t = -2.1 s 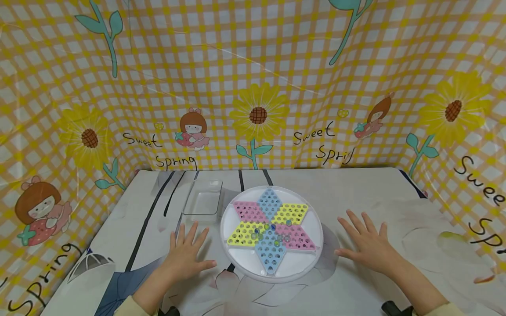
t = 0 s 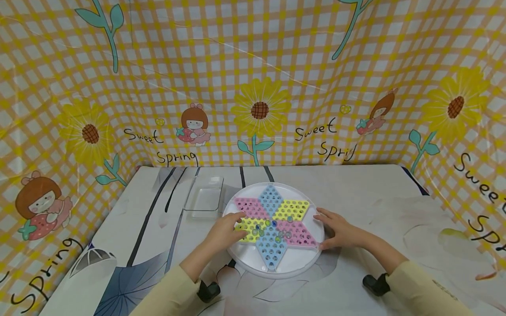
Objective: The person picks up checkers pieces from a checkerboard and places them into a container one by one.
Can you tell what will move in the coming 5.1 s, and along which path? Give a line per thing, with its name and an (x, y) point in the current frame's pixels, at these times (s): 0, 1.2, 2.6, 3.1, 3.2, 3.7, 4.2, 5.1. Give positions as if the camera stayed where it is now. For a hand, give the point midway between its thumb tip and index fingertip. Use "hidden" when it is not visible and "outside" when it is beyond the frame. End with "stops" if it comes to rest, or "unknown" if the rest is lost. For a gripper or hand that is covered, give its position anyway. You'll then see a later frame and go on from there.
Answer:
pale green glass marble: (255, 233) (255, 233) (254, 232) (254, 229) (252, 228) (248, 211) (238, 193) (211, 171)
left hand: (261, 222) (266, 229) (268, 232) (267, 230) (267, 229) (263, 214) (252, 194) (225, 173)

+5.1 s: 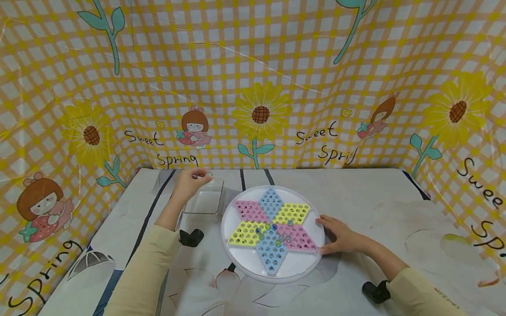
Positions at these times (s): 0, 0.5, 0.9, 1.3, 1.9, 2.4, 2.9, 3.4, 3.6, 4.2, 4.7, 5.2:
pale green glass marble: (211, 175) (202, 175) (197, 180) (193, 186) (200, 196) stops
left hand: (225, 176) (216, 176) (212, 181) (208, 187) (209, 188) (222, 189) (245, 202) (263, 218) (267, 223) (273, 230) stops

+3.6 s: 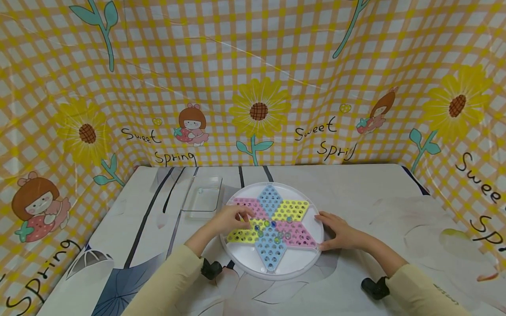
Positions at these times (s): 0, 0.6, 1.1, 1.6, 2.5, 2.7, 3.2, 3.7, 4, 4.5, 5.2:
blue glass marble: (257, 228) (257, 228) (257, 227) (255, 225) (247, 213) (245, 211) (238, 205) (231, 198) (224, 194) (213, 190) (199, 188)
left hand: (266, 221) (272, 227) (272, 227) (270, 226) (262, 215) (259, 212) (253, 205) (245, 198) (240, 194) (229, 190) (214, 188)

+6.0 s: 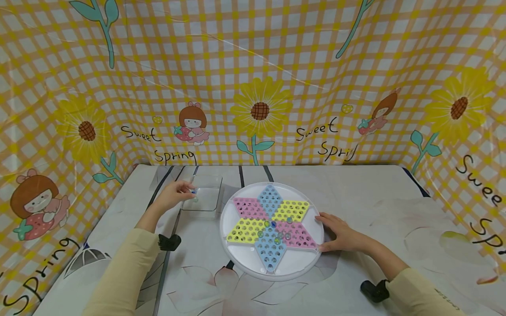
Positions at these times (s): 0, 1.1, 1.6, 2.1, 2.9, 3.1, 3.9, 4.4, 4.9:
blue glass marble: (193, 190) (217, 195) stops
green glass marble: (260, 234) (260, 234) (260, 234) (260, 234) (260, 234) (260, 234) (260, 233) (258, 229) (254, 222)
left hand: (209, 191) (231, 196) (248, 206) (267, 221) (275, 234) (275, 233) (275, 233) (272, 229) (268, 223)

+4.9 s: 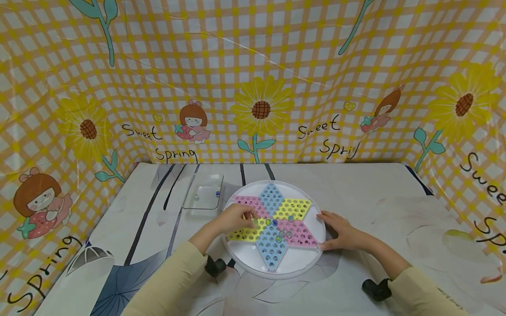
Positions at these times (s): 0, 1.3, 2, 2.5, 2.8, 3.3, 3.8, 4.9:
green glass marble: (255, 220) (239, 204) (227, 192) (214, 186) (207, 183) (199, 185) (196, 188) hidden
left hand: (269, 221) (254, 205) (241, 193) (230, 186) (223, 184) (215, 185) (211, 187) (232, 188)

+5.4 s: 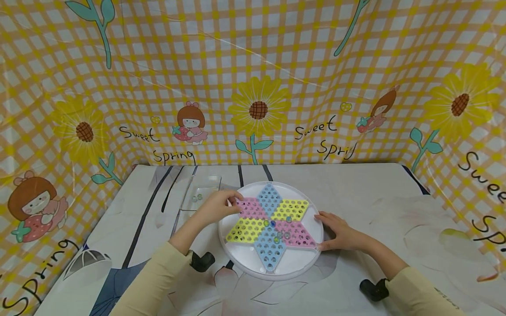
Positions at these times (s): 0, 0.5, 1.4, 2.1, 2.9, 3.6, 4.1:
yellow-green glass marble: (276, 240) (276, 240) (276, 240) (276, 240) (273, 234) (266, 220) (257, 211)
left hand: (256, 205) (281, 229) (288, 239) (290, 239) (287, 234) (279, 221) (270, 210)

